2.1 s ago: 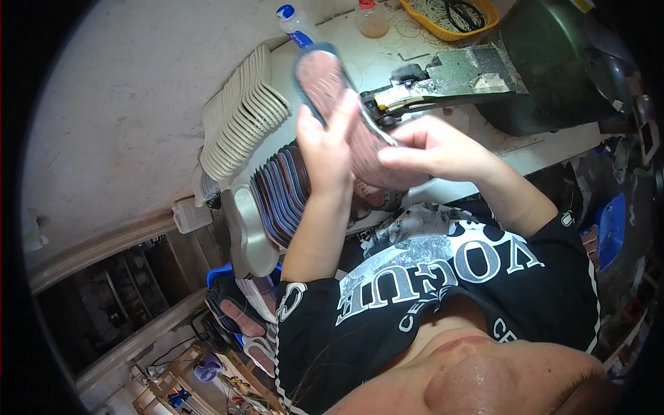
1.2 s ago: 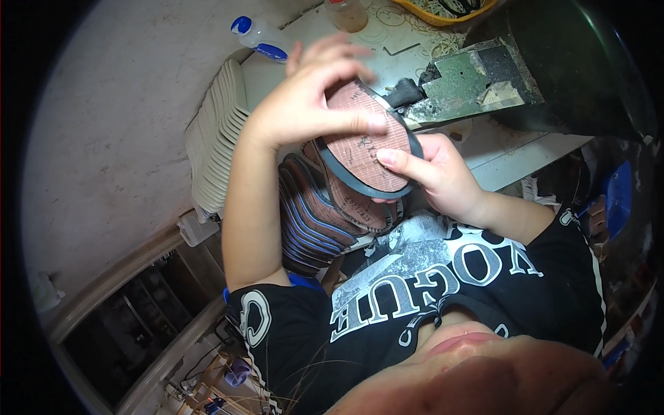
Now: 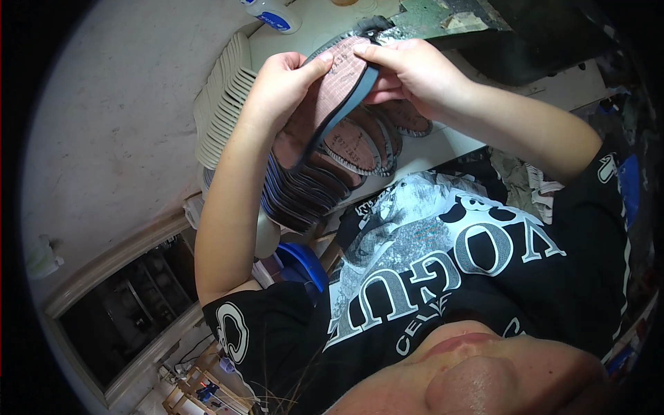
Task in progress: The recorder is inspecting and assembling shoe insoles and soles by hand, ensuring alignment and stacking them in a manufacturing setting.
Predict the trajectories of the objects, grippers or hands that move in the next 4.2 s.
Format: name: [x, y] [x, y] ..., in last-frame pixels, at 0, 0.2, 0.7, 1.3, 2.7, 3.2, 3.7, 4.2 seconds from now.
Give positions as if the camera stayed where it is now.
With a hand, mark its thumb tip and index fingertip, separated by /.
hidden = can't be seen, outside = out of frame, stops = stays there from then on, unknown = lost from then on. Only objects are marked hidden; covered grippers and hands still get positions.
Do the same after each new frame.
pink insole with dark edging: [324, 99] [348, 106] [370, 99] [375, 89] [312, 119] [402, 99] [368, 92] [358, 161]
left hand: [331, 62]/[322, 76] [336, 57]/[338, 78] [353, 79]/[336, 97] [351, 46]/[326, 70] [332, 67]/[324, 80] [358, 56]/[351, 95] [332, 39]/[333, 67] [318, 79]/[352, 91]
right hand: [361, 51]/[357, 67] [356, 91]/[352, 94] [378, 83]/[384, 101] [393, 147]/[383, 161] [350, 47]/[346, 65] [407, 101]/[397, 109] [393, 103]/[385, 117] [400, 219]/[387, 175]

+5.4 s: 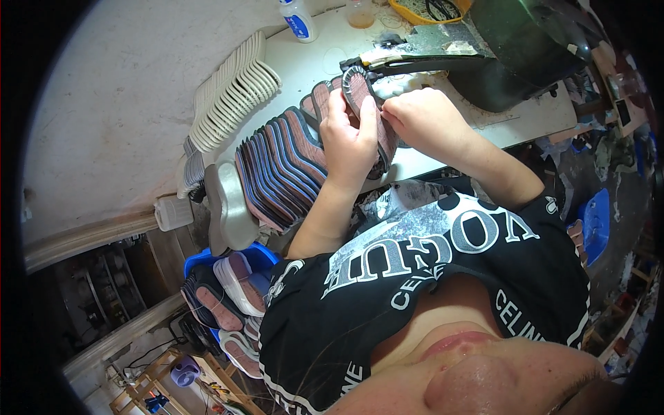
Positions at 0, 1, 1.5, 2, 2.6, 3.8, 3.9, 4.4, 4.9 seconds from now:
pink insole with dark edging: [368, 114] [392, 92] [322, 140] [321, 136] [326, 137] [324, 153] stops
pink insole with dark edging: hidden hidden hidden hidden hidden [366, 108] [370, 101] [385, 90] [378, 79]
left hand: [370, 100]/[359, 93] [367, 39]/[353, 43] [293, 144]/[274, 147] [307, 144]/[304, 133] [311, 159]/[298, 163] [380, 99]/[360, 82] [382, 91]/[358, 80] [374, 47]/[359, 53] [368, 28]/[341, 32]
right hand: [390, 118]/[395, 116] [415, 106]/[399, 104] [351, 161]/[346, 127] [347, 163]/[331, 137] [351, 154]/[339, 126] [392, 131]/[395, 140] [390, 121]/[394, 131] [411, 105]/[398, 105] [395, 93]/[380, 101]

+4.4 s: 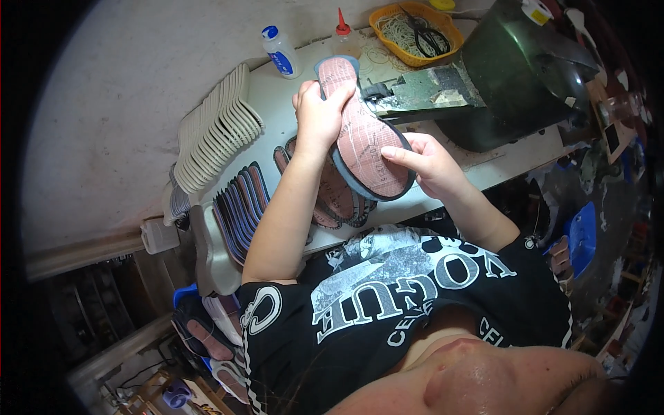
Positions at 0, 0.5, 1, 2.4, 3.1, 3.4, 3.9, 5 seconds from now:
pink insole with dark edging: [361, 133] [354, 121] [345, 116] [358, 141] [349, 114] [354, 113] [324, 131] [377, 161]
left hand: [353, 85]/[337, 89] [347, 64]/[320, 64] [348, 113]/[337, 97] [342, 117]/[322, 131] [327, 81]/[306, 78] [349, 112]/[353, 89] [345, 118]/[328, 123] [355, 113]/[335, 144]
right hand: [387, 152]/[374, 150] [371, 140]/[355, 147] [365, 140]/[348, 142] [358, 122]/[360, 131] [368, 137]/[358, 155] [369, 125]/[354, 148] [374, 112]/[357, 135] [394, 164]/[379, 171]

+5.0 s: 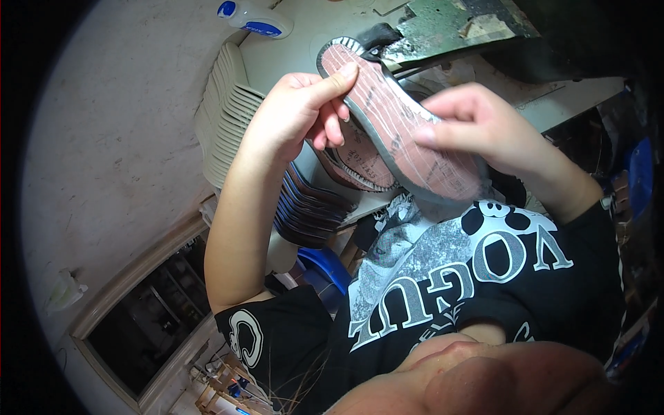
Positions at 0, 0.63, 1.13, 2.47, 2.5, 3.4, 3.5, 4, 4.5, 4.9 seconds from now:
pink insole with dark edging: [399, 127] [344, 119] [336, 126] [350, 129] [350, 129] [365, 112] [375, 100] [320, 140] [327, 128] [328, 129]
left hand: [357, 69]/[343, 113] [289, 58]/[309, 71] [352, 127]/[343, 96] [345, 124]/[335, 97] [345, 123]/[333, 97] [324, 58]/[315, 70] [339, 50]/[324, 64] [267, 103]/[285, 104] [325, 176]/[315, 185] [312, 180]/[309, 186]
right hand: [419, 133]/[405, 138] [387, 138]/[373, 143] [404, 119]/[394, 99] [373, 119]/[377, 107] [375, 118]/[379, 106] [413, 161]/[400, 154] [419, 148]/[407, 142] [366, 186]/[382, 178] [353, 173]/[372, 162] [353, 179]/[369, 170]

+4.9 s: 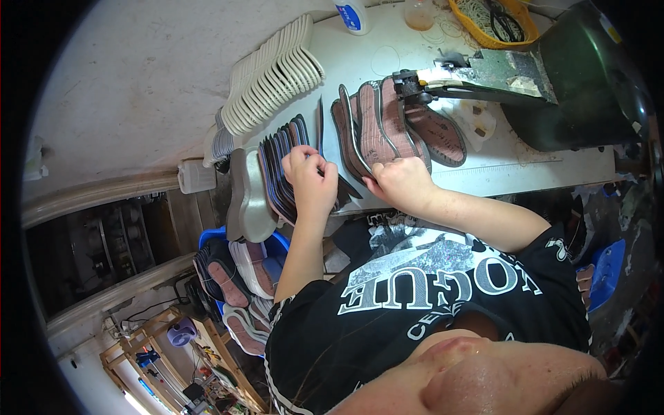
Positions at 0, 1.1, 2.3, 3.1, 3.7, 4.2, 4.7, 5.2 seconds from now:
pink insole with dark edging: [371, 127] [389, 156] stops
pink insole with dark edging: [325, 145] [417, 149] [419, 97] [391, 99] [401, 115] [402, 122] [409, 119] [421, 98]
left hand: [329, 167]/[323, 172] [419, 141]/[416, 114] [408, 43]/[396, 52] [402, 95]/[398, 74] [421, 119]/[413, 92] [430, 130]/[417, 103] [407, 87]/[399, 73] [419, 59]/[412, 57]
right hand: [368, 181]/[385, 179] [424, 180]/[412, 179] [437, 143]/[421, 150] [444, 135]/[444, 118] [454, 139]/[459, 129] [458, 156]/[455, 140] [440, 176]/[419, 173] [441, 141]/[422, 144]

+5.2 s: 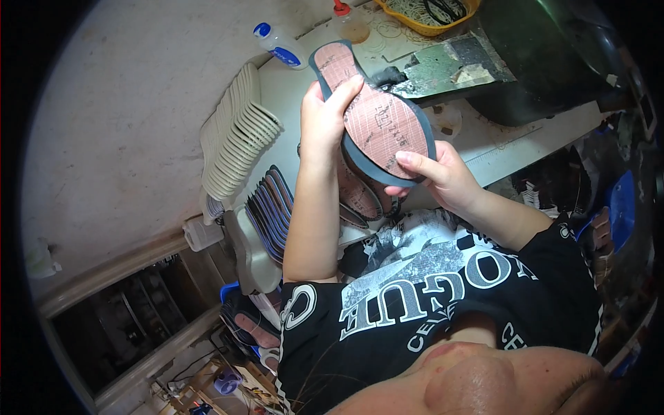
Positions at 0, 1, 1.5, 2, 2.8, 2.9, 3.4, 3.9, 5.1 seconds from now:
pink insole with dark edging: [373, 116] [363, 116] [352, 137] [383, 136] [387, 180] [396, 171] [377, 143] [382, 133] [346, 142]
left hand: [358, 80]/[353, 77] [362, 113]/[358, 96] [369, 112]/[355, 118] [369, 102]/[362, 131] [377, 190]/[337, 144] [374, 175]/[334, 127] [343, 97]/[335, 87] [344, 84]/[332, 79] [318, 118]/[333, 96]
right hand: [401, 157]/[386, 164] [393, 125]/[374, 133] [397, 103]/[387, 122] [384, 150]/[377, 147] [432, 216]/[423, 200] [443, 210]/[432, 194] [391, 163]/[384, 165] [398, 148]/[389, 151] [386, 181]/[384, 180]

